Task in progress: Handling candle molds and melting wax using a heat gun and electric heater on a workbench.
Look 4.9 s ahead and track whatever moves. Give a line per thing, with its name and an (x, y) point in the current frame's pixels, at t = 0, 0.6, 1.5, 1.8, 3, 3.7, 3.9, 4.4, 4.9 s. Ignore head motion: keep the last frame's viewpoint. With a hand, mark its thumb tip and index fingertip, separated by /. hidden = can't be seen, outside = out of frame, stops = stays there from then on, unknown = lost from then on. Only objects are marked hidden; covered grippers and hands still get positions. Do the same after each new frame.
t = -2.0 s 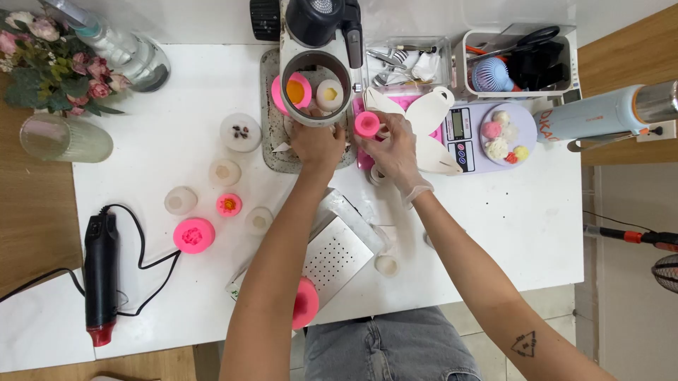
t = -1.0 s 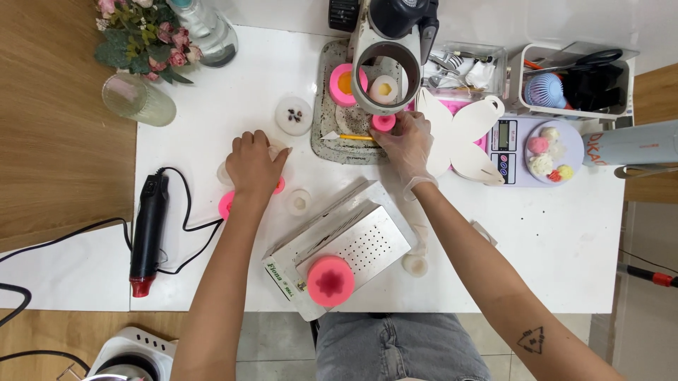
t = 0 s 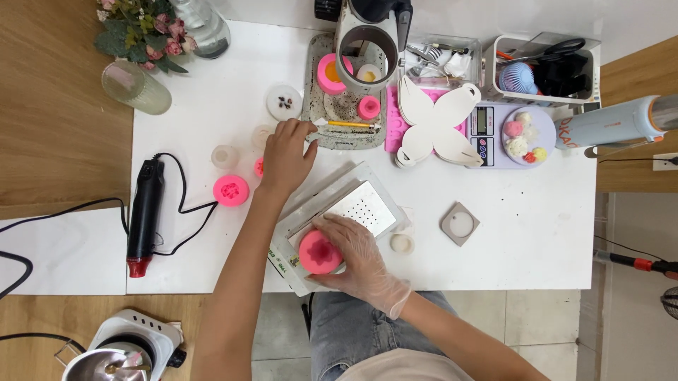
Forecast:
large coral-pink flower mold: (320, 252) (319, 255) (417, 158) (396, 120) (358, 89) (333, 99) (337, 95) (340, 104) (340, 104)
yellow craft knife: (350, 124) (350, 124) (350, 124) (350, 124) hidden hidden hidden (362, 133) (353, 150)
left hand: (316, 142)/(313, 132) (278, 212)/(275, 200) (336, 137)/(336, 112) (343, 94)/(316, 50) (342, 134)/(339, 108) (338, 140)/(343, 134) (342, 141)/(345, 135) (345, 133)/(348, 130) (335, 145)/(334, 135)
right hand: (311, 279)/(316, 221) (309, 277)/(325, 234) (402, 181)/(444, 124) (384, 137)/(413, 86) (346, 95)/(367, 52) (333, 110)/(340, 65) (337, 108)/(349, 56) (473, 195)/(491, 167) (549, 190)/(558, 175)

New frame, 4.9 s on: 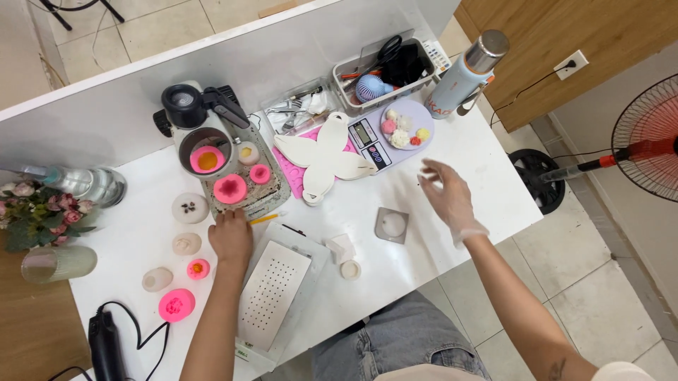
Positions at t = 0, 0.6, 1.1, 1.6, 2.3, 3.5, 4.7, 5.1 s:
white wax flower: (404, 124) (410, 118) (414, 120) (409, 158) (389, 257) (360, 237) (319, 301) (245, 364)
yellow craft knife: (263, 218) (253, 235) stops
left hand: (243, 223)/(239, 215) (227, 270)/(217, 266) (253, 266)/(245, 259) (335, 263)/(322, 240) (379, 271)/(369, 246) (351, 238)/(348, 228) (312, 320)/(301, 300) outside
right hand: (421, 181)/(424, 163) (423, 128)/(405, 109) (418, 131)/(416, 108) (416, 168)/(408, 141) (400, 291)/(390, 242) (447, 150)/(448, 139) (327, 340)/(317, 305) outside/(234, 359)

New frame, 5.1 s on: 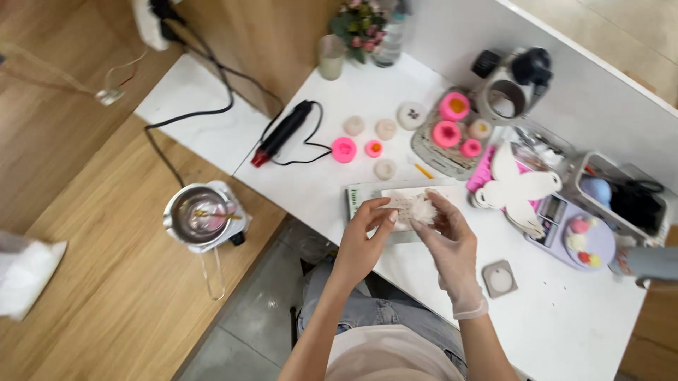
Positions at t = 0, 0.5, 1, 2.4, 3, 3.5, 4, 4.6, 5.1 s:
white wax flower: (420, 208) (345, 201) (326, 207) (413, 206) (424, 205) (402, 195) (414, 193) (409, 194) (413, 199)
left hand: (390, 217)/(387, 201) (167, 207)/(170, 203) (163, 283)/(161, 287) (193, 211)/(188, 208) (231, 208)/(232, 201) (279, 217)/(274, 210) (205, 244)/(191, 247) (197, 256)/(210, 264) (190, 256)/(196, 267)
right hand: (415, 228)/(430, 197) (312, 218)/(319, 185) (287, 221)/(290, 193) (382, 205)/(399, 192) (396, 201)/(416, 183) (375, 194)/(388, 171) (382, 199)/(395, 178) (359, 196)/(377, 179) (203, 223)/(221, 216)

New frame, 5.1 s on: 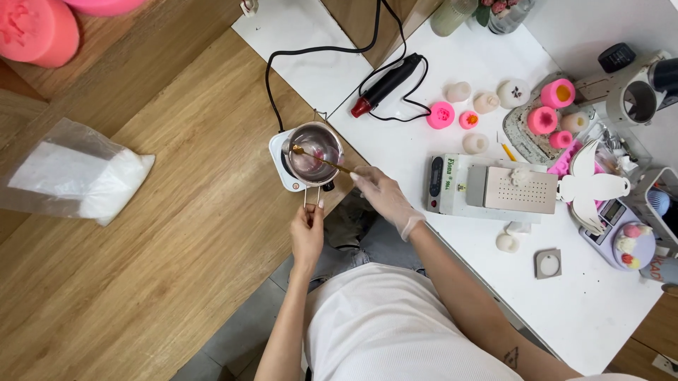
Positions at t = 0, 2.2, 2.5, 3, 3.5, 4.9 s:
left hand: (320, 205)/(320, 215) (310, 180)/(295, 156) (449, 176)/(446, 152) (483, 171)/(486, 150) (485, 160)/(481, 177) (451, 176)/(449, 168)
right hand: (355, 176)/(358, 170) (449, 169)/(445, 175) (500, 169)/(493, 168) (560, 156)/(557, 152) (571, 165)/(568, 158) (518, 105)/(527, 85)

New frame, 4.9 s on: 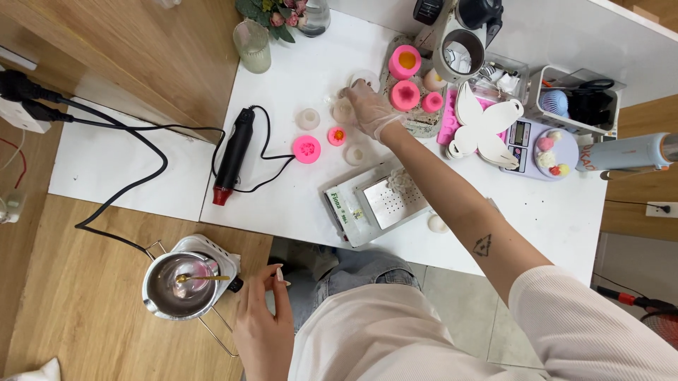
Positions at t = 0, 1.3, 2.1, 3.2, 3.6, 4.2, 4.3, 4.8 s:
steel melting pot: (181, 285) (181, 285) (181, 285) (181, 285) (185, 280) (260, 206) (269, 199) (265, 206)
translucent white round mold: (356, 155) (356, 155) (352, 158) (406, 167) (426, 196) (394, 149) (372, 146) (352, 150)
left hand: (278, 280)/(275, 269) (291, 281)/(287, 273) (296, 283)/(291, 274) (194, 330)/(225, 316) (218, 308)/(235, 324) (287, 250)/(296, 272) (298, 244)/(307, 267) (302, 247)/(317, 268)
right hand: (348, 116)/(344, 93) (358, 139)/(356, 137) (364, 165)/(353, 148) (409, 190)/(410, 152) (427, 215)/(437, 184) (420, 153)/(414, 126) (401, 144)/(390, 122) (386, 105)/(372, 78)

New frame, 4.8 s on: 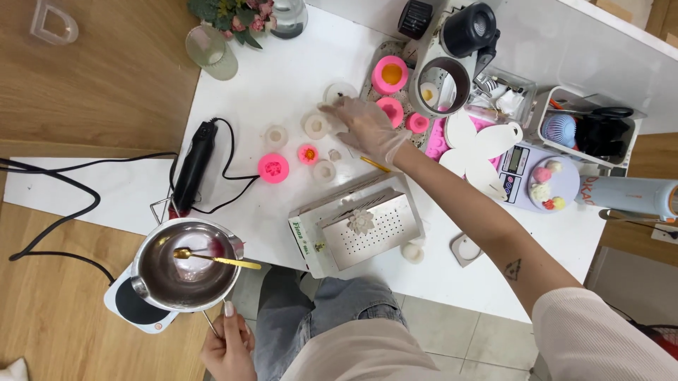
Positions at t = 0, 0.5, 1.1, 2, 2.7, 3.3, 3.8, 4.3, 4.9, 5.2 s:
steel melting pot: (189, 265) (165, 289) (153, 308) (239, 280) (158, 324) (83, 345) (91, 352) stops
translucent beige round mold: (316, 125) (324, 123) (326, 126) (366, 271) (340, 277) (330, 268) stops
white tissue: hidden hidden hidden hidden hidden outside (372, 307) (408, 262) (457, 302) (445, 353)
left hand: (229, 308)/(244, 331) (216, 322)/(225, 349) (197, 344)/(204, 368) (250, 331)/(246, 351) (195, 362)/outside (132, 368)/(146, 377) outside outside/(266, 348) (394, 355)/(386, 314) outside/(430, 347)
right hand: (337, 143)/(320, 115) (327, 148)/(323, 122) (317, 166)/(313, 133) (356, 320)/(370, 293) (320, 327)/(340, 307) (175, 323)/(175, 291) (337, 306)/(339, 279) (417, 266)/(429, 254) (489, 309)/(464, 275) (474, 354)/(441, 310)

